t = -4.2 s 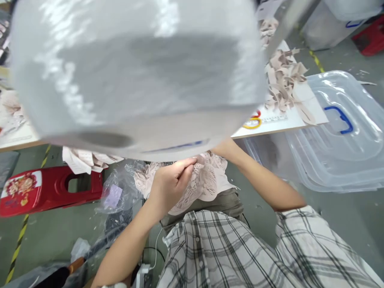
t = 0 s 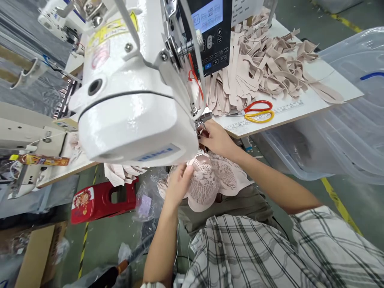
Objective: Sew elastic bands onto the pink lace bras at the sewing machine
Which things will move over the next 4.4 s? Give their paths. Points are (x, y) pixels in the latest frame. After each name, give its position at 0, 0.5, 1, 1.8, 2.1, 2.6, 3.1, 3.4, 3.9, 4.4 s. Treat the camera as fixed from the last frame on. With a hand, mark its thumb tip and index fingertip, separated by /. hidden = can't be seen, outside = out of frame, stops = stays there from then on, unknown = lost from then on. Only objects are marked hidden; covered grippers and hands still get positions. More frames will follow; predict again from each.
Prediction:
pink lace bra: (205, 181) (233, 192) (219, 182) (212, 190) (209, 199) (210, 186) (213, 204) (211, 201) stops
left hand: (195, 166)/(195, 167) (227, 197)/(222, 203) (184, 179)/(184, 178) (211, 195)/(212, 198) (203, 199)/(210, 198) (204, 201)/(211, 202) (207, 190)/(209, 191) (204, 190)/(206, 196) (204, 192)/(206, 192) (206, 190)/(207, 190)
right hand: (198, 138)/(199, 137) (236, 145)/(244, 145) unknown

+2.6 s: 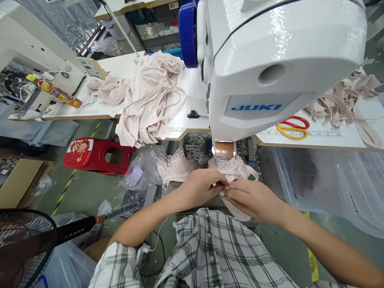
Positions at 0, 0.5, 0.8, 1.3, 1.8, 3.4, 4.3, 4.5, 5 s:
pink lace bra: (231, 174) (232, 191) (231, 187) (235, 186) (234, 187) (226, 171) (238, 163) (240, 162) (233, 161)
left hand: (221, 185)/(227, 189) (229, 176)/(229, 178) (228, 175)/(226, 181) (230, 176)/(231, 177) (233, 175)/(233, 176) (206, 156)/(225, 154) (219, 155)/(225, 149) (220, 155)/(225, 149) (217, 155)/(222, 147)
right hand: (230, 196)/(228, 201) (230, 185)/(227, 189) (230, 186)/(226, 190) (238, 169)/(236, 173) (236, 176)/(235, 180) (232, 155)/(226, 150) (237, 142)/(231, 145) (237, 142)/(234, 145) (235, 142)/(238, 148)

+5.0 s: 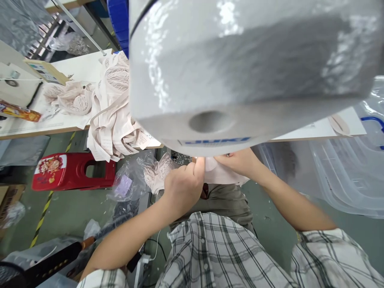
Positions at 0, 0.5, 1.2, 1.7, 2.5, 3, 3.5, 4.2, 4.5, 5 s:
pink lace bra: (216, 172) (215, 171) (171, 197) (183, 201) (196, 199) (219, 192) (205, 193) (201, 196) stops
red and yellow scissors: hidden hidden hidden hidden hidden (265, 122) (262, 184) (222, 195) (214, 195) (219, 196)
left hand: (199, 167)/(203, 157) (196, 169)/(196, 161) (150, 179)/(146, 194) (169, 177)/(167, 183) (189, 182)/(194, 185) (199, 181)/(194, 194) (195, 176)/(198, 185) (192, 175)/(193, 185) (193, 176)/(193, 188) (188, 175)/(188, 186)
right hand: (216, 151)/(220, 157) (214, 152)/(212, 148) (183, 226)/(180, 198) (185, 173)/(189, 174) (193, 180)/(192, 177) (266, 129)/(257, 121) (263, 187)/(260, 177) (225, 198)/(221, 188) (218, 201)/(213, 188) (222, 198)/(218, 188)

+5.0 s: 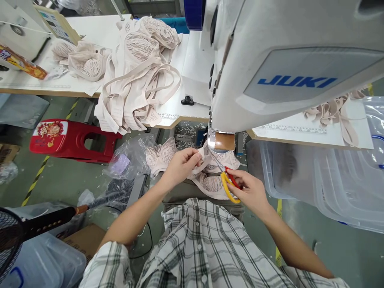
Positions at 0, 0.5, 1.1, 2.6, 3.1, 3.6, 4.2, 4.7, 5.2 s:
pink lace bra: (207, 174) (210, 172) (235, 181) (234, 160) (237, 161) (238, 158) (245, 160) (241, 162) (237, 168)
red and yellow scissors: (227, 178) (273, 124) (292, 120) stops
left hand: (200, 153)/(198, 164) (191, 151)/(196, 152) (235, 156)/(227, 173) (220, 142)/(220, 143) (221, 144)/(220, 142) (218, 146)/(216, 143) (227, 148)/(224, 146) (221, 147)/(221, 146) (217, 161)/(220, 162)
right hand: (227, 182)/(224, 173) (268, 121)/(273, 126) (243, 153)/(241, 158) unknown

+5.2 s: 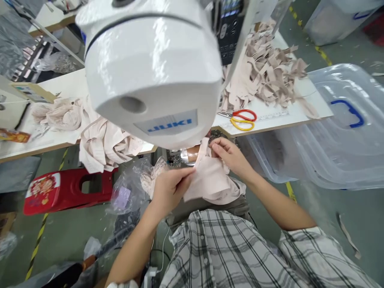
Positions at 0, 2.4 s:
pink lace bra: (210, 178) (216, 201)
left hand: (187, 179)/(193, 177) (216, 186)/(209, 199)
right hand: (209, 146)/(208, 149) (216, 176)/(218, 179)

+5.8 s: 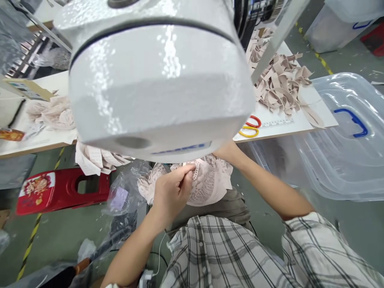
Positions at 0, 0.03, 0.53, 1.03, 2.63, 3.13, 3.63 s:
left hand: (189, 172)/(196, 167) (188, 172)/(195, 167) (188, 174)/(196, 168) (193, 176)/(190, 165) (206, 175)/(205, 159) (182, 166)/(184, 160) (179, 170)/(178, 166)

